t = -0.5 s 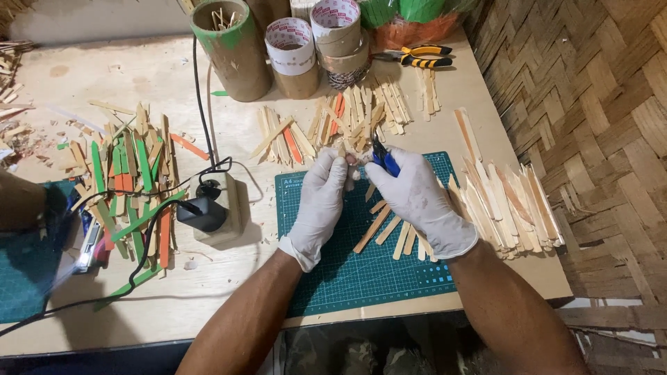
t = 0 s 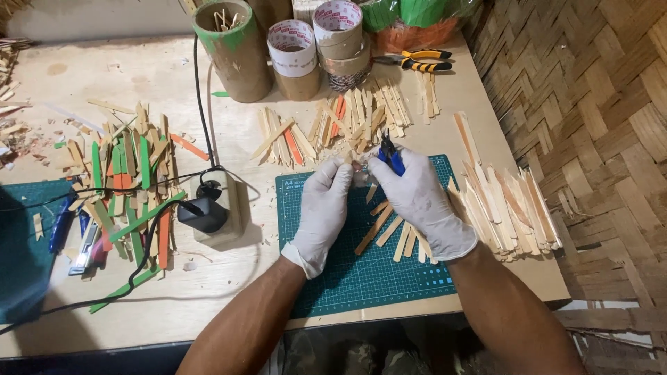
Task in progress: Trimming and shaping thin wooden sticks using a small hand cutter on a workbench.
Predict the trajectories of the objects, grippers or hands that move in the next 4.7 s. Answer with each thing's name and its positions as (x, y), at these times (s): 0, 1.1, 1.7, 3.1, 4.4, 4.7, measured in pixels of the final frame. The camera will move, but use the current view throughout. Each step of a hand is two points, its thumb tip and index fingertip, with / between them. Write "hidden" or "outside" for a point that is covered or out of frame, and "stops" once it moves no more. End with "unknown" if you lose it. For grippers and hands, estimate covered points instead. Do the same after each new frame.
blue-handled hand cutter: (391, 156) (417, 146) (391, 162) (389, 166) (399, 155) (397, 155)
small thin wooden stick: (347, 159) (345, 155) (357, 160) (354, 159) (364, 165) (366, 164)
left hand: (350, 158)/(361, 169) (347, 156)/(359, 166) (357, 162)/(366, 182) (351, 159)/(364, 177) (366, 171)/(376, 189) (369, 171)/(380, 181)
right hand: (368, 153)/(376, 175) (386, 143)/(387, 160) (367, 155)/(369, 162) (358, 162)/(365, 153) (364, 163)/(369, 163) (364, 163)/(369, 164)

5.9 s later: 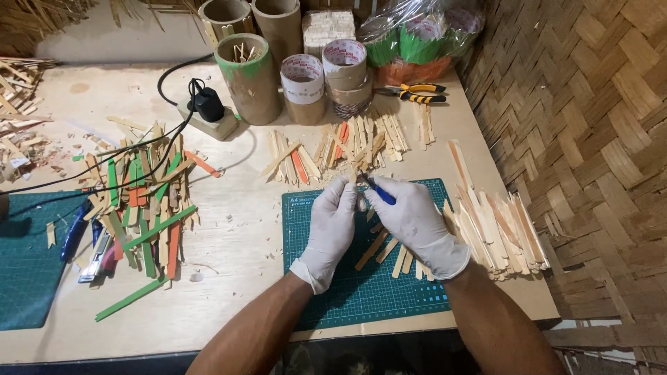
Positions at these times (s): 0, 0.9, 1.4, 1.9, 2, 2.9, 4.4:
left hand: (352, 183)/(364, 177) (352, 181)/(361, 173) (357, 183)/(363, 173) (343, 176)/(359, 170) (342, 175)/(358, 172) (345, 178)/(363, 180) (356, 184)/(368, 187)
right hand: (364, 188)/(366, 177) (362, 188)/(364, 184) (368, 187)/(370, 185) (366, 188)/(371, 182) (367, 186)/(372, 184) (376, 182)/(387, 202) (369, 194)/(369, 185)

